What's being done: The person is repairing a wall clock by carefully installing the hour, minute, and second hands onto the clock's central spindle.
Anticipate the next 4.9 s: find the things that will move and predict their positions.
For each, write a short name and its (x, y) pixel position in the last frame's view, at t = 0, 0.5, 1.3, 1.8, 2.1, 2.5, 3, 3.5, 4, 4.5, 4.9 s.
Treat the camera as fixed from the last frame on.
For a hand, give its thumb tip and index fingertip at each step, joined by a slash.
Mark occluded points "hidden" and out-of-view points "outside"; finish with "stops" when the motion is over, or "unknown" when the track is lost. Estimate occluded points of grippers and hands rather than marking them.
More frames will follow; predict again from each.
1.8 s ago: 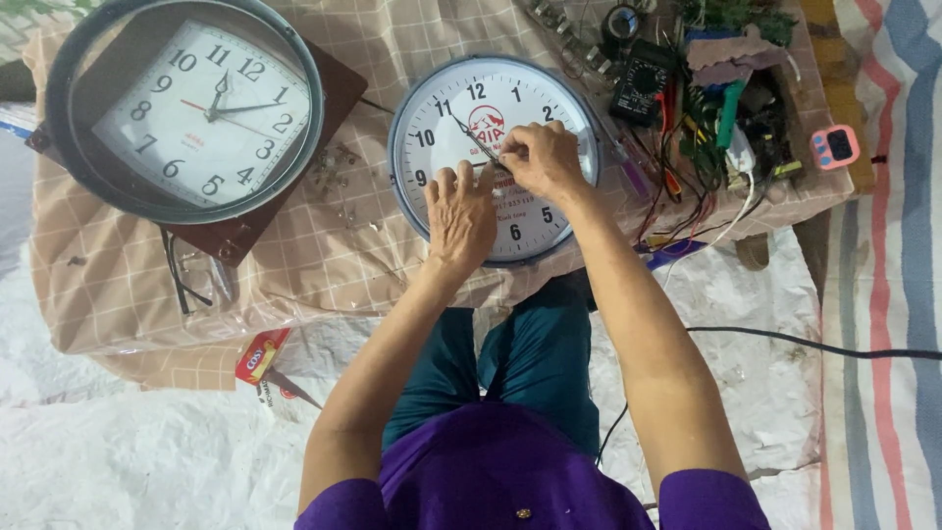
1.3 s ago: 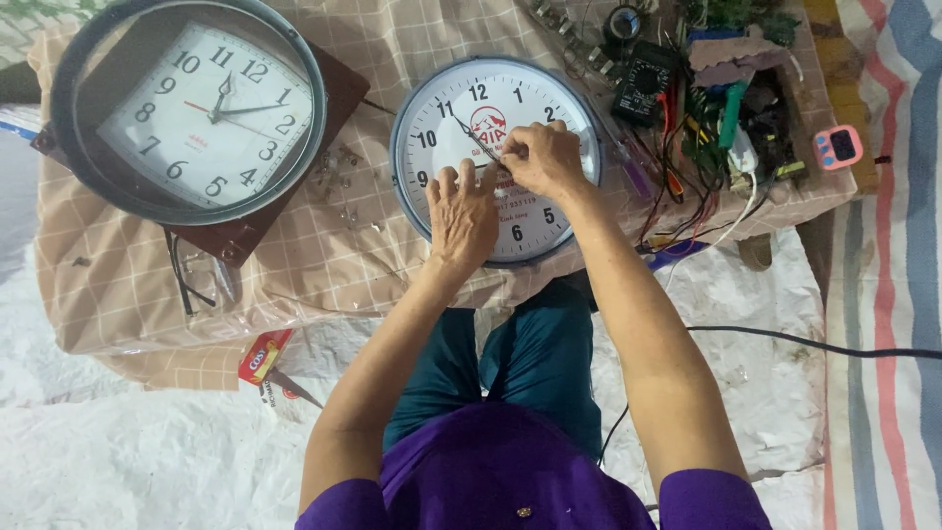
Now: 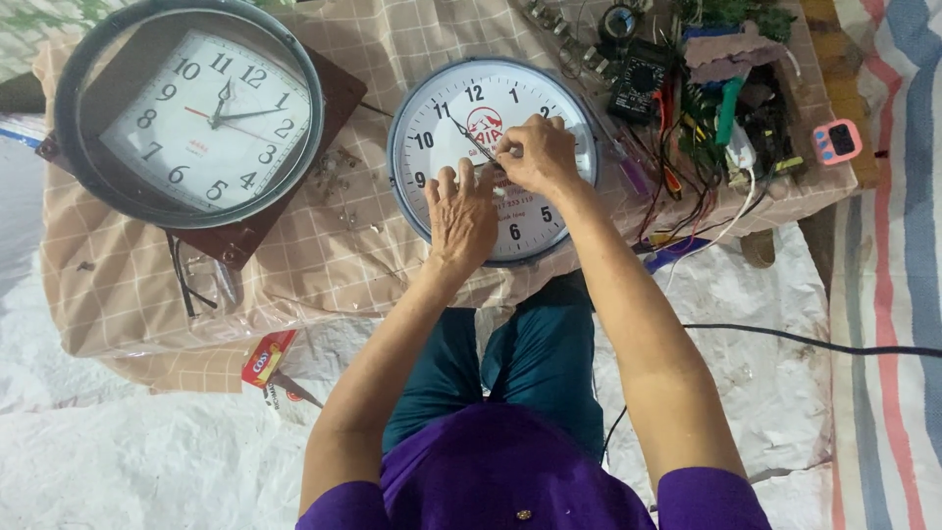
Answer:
round blue-rimmed wall clock: (493, 160) (493, 160) (493, 160) (493, 160) (493, 160) (493, 160) (502, 157) (506, 159) (518, 163) stops
thin second hand: (489, 162) (488, 160) (491, 155) (491, 155) (489, 155) (493, 157) (502, 151) (516, 167) (536, 173) (536, 169) (529, 167)
left hand: (486, 208)/(487, 172) (477, 197)/(487, 171) (478, 194)/(488, 164) (479, 195)/(492, 163) (470, 194)/(487, 164) (476, 214)/(472, 188) (495, 257)/(461, 200) (476, 225)/(448, 177) (454, 206)/(436, 163) (478, 204)/(458, 164) (475, 204)/(456, 167)
right hand: (506, 158)/(506, 156) (505, 156)/(506, 157) (510, 156)/(504, 152) (506, 159)/(504, 156) (511, 171)/(507, 164) (509, 158)/(506, 153) (507, 157)/(510, 157) (547, 154)/(559, 140) (602, 192)/(627, 162) (562, 168)/(558, 158) (535, 165)/(527, 165)

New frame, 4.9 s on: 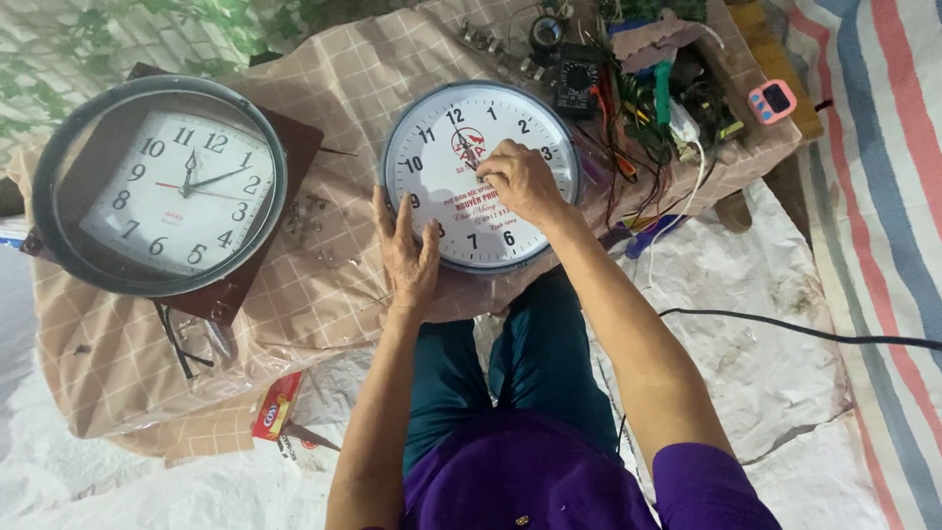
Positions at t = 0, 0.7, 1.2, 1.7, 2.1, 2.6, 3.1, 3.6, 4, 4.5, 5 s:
thin second hand: (484, 180) (486, 188) (485, 200) (482, 198) (478, 202) (467, 199) (467, 197) (464, 191) (478, 178) (485, 178) (494, 183)
left hand: (436, 225)/(411, 194) (432, 222)/(410, 195) (432, 222)/(410, 195) (431, 222)/(411, 196) (430, 223)/(410, 195) (432, 223)/(409, 196) (433, 222)/(409, 194) (424, 218)/(413, 194) (468, 186)/(463, 190) (476, 188)/(474, 183) (487, 188)/(490, 184)
right hand: (488, 176)/(481, 178) (486, 173)/(483, 175) (485, 177)/(484, 176) (488, 171)/(486, 175) (486, 172)/(485, 176) (488, 169)/(484, 172) (490, 170)/(486, 174) (495, 176)/(488, 167) (496, 174)/(487, 162) (501, 174)/(496, 158) (504, 173)/(504, 173)

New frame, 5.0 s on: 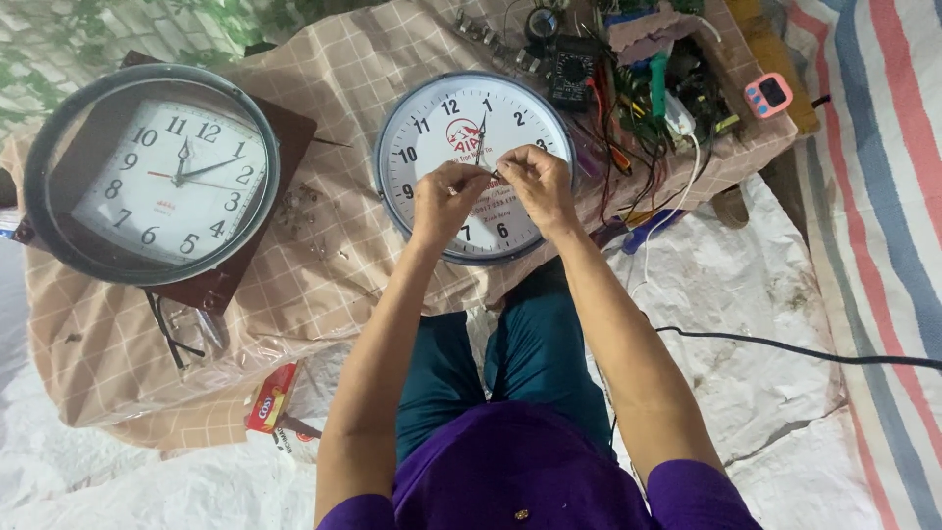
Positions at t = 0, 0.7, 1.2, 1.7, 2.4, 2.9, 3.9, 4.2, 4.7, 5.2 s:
thin second hand: (492, 175) (488, 169) (480, 174) (471, 174) (443, 161) (449, 167) (444, 162) (457, 166) (472, 170) (491, 157)
left hand: (484, 180)/(488, 176) (474, 173)/(478, 171) (458, 166)/(463, 161) (466, 205)/(463, 183) (470, 212)/(459, 176) (467, 213)/(463, 181) (467, 217)/(463, 181) (467, 216)/(463, 182) (471, 222)/(465, 196) (472, 221)/(465, 194)
right hand: (502, 165)/(502, 165) (504, 174)/(495, 165) (497, 173)/(492, 170) (489, 173)/(481, 172) (483, 174)/(475, 175) (485, 181)/(473, 177) (482, 185)/(475, 183) (481, 188)/(473, 181) (479, 176)/(480, 174) (478, 172)/(480, 172)

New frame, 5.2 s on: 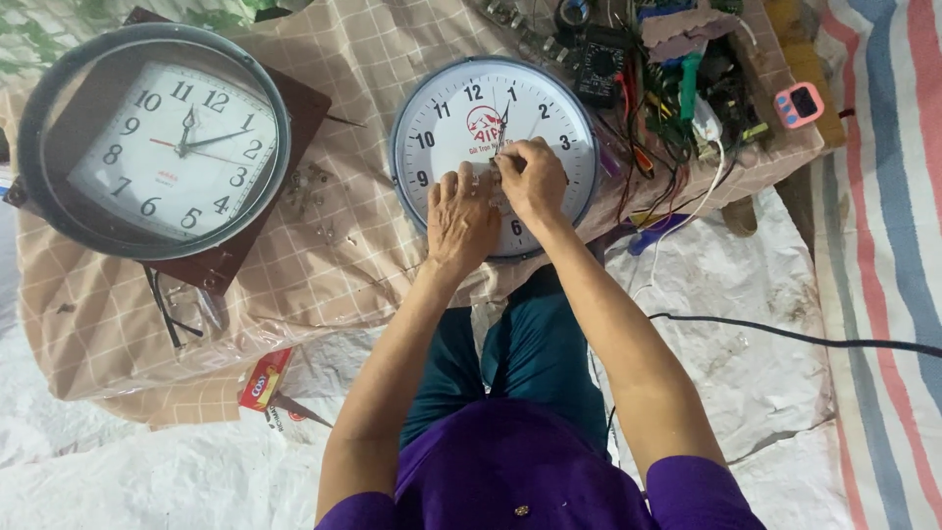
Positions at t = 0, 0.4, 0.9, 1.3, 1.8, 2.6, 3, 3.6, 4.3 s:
thin second hand: (515, 144) (483, 137) (481, 132) (480, 136) (478, 131) stops
left hand: (492, 210)/(486, 182) (493, 212)/(486, 178) (493, 212)/(488, 162) stops

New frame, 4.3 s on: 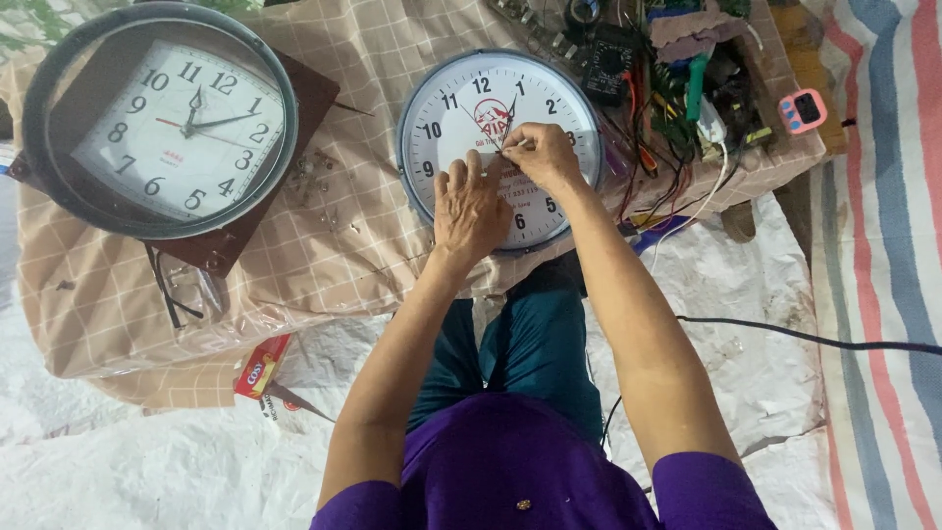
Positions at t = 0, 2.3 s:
left hand: (498, 204)/(494, 164) (654, 9)/outside
right hand: (509, 157)/(504, 147) (530, 181)/(544, 151)

